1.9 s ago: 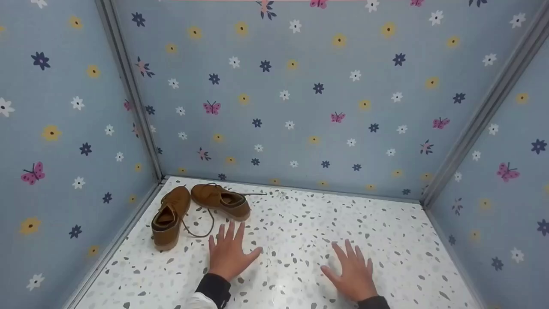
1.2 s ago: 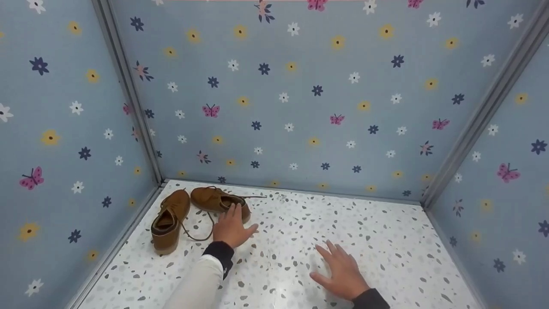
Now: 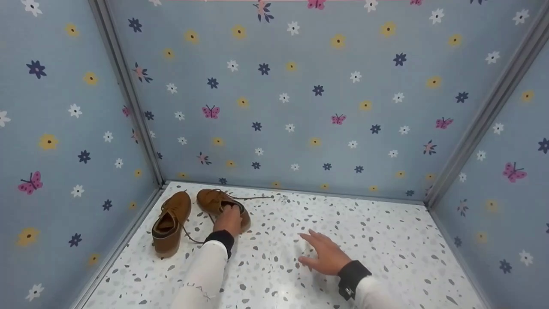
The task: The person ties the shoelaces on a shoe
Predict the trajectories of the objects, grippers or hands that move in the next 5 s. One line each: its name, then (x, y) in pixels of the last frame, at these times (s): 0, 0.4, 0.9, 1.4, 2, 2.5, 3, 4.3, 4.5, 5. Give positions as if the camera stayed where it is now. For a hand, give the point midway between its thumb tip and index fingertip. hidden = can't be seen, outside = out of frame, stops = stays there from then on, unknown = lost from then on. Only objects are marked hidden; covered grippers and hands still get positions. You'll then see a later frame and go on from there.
brown suede lace-up shoe: (222, 208) (237, 213) (263, 219) (284, 232) (295, 245) (299, 256) (303, 265) (306, 269) stops
left hand: (235, 210) (243, 210) (262, 228) (278, 248) (286, 265) (291, 276) (296, 285) (286, 241) (287, 244) (286, 234)
right hand: (294, 241) (293, 234) (294, 229) (297, 228) (300, 238) (303, 249) (306, 258) (311, 262) stops

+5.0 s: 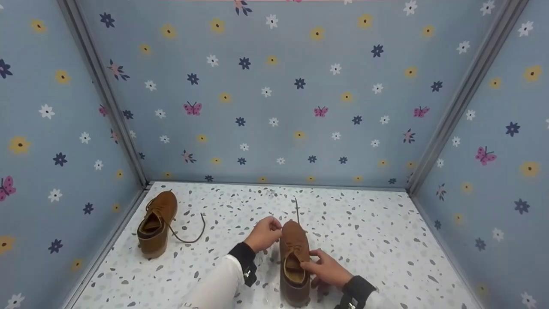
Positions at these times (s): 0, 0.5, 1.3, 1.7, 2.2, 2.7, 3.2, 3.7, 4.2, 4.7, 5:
left hand: (274, 227) (276, 210) (255, 226) (256, 237) (273, 244) (277, 247) (271, 237) (277, 220) (288, 230) (284, 233) (285, 234)
right hand: (299, 254) (299, 255) (299, 255) (300, 244) (296, 237) (297, 242) (309, 231) (319, 225) (325, 225) (324, 222) (324, 220)

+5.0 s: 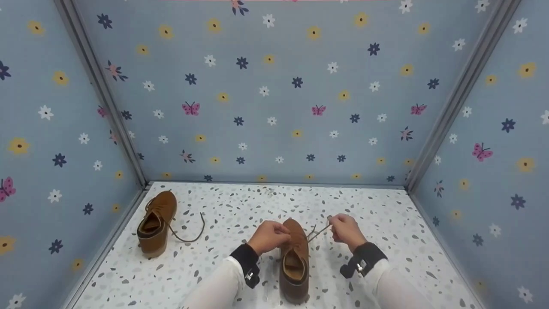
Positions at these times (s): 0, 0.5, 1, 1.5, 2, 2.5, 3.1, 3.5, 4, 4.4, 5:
left hand: (284, 232) (285, 230) (288, 231) (291, 232) (295, 235) (296, 238) (293, 234) (292, 233) (292, 232) (291, 232) (288, 226)
right hand: (322, 217) (322, 214) (318, 209) (310, 205) (300, 201) (292, 201) (309, 214) (306, 234) (303, 244) stops

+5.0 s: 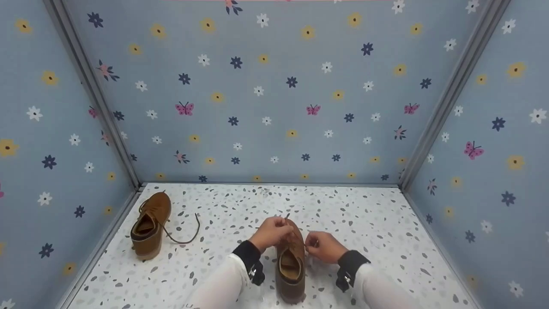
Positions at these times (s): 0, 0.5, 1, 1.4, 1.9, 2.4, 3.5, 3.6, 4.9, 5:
right hand: (302, 244) (307, 239) (310, 236) (316, 240) (317, 235) (310, 226) (296, 229) (295, 232) (291, 243) (290, 244)

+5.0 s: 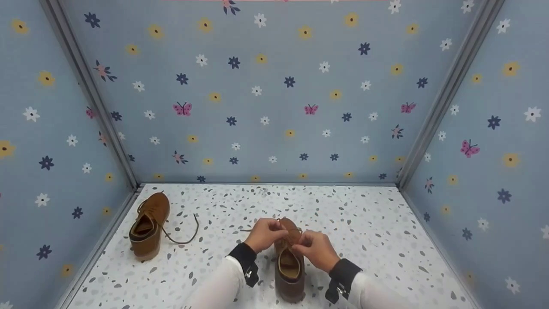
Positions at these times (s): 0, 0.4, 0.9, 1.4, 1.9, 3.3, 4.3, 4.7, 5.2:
right hand: (289, 243) (291, 244) (304, 233) (295, 228) (285, 230) (283, 236) (304, 212) stops

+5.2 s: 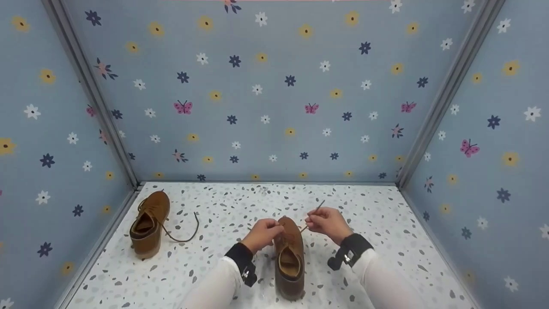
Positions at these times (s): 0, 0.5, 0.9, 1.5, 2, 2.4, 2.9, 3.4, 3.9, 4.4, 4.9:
left hand: (276, 226) (277, 216) (274, 211) (273, 206) (274, 210) (271, 209) (268, 211) (265, 213) (261, 216) stops
right hand: (302, 212) (308, 206) (302, 210) (303, 209) (304, 210) (302, 209) (305, 210) (312, 210) (319, 213) (322, 215) (320, 219)

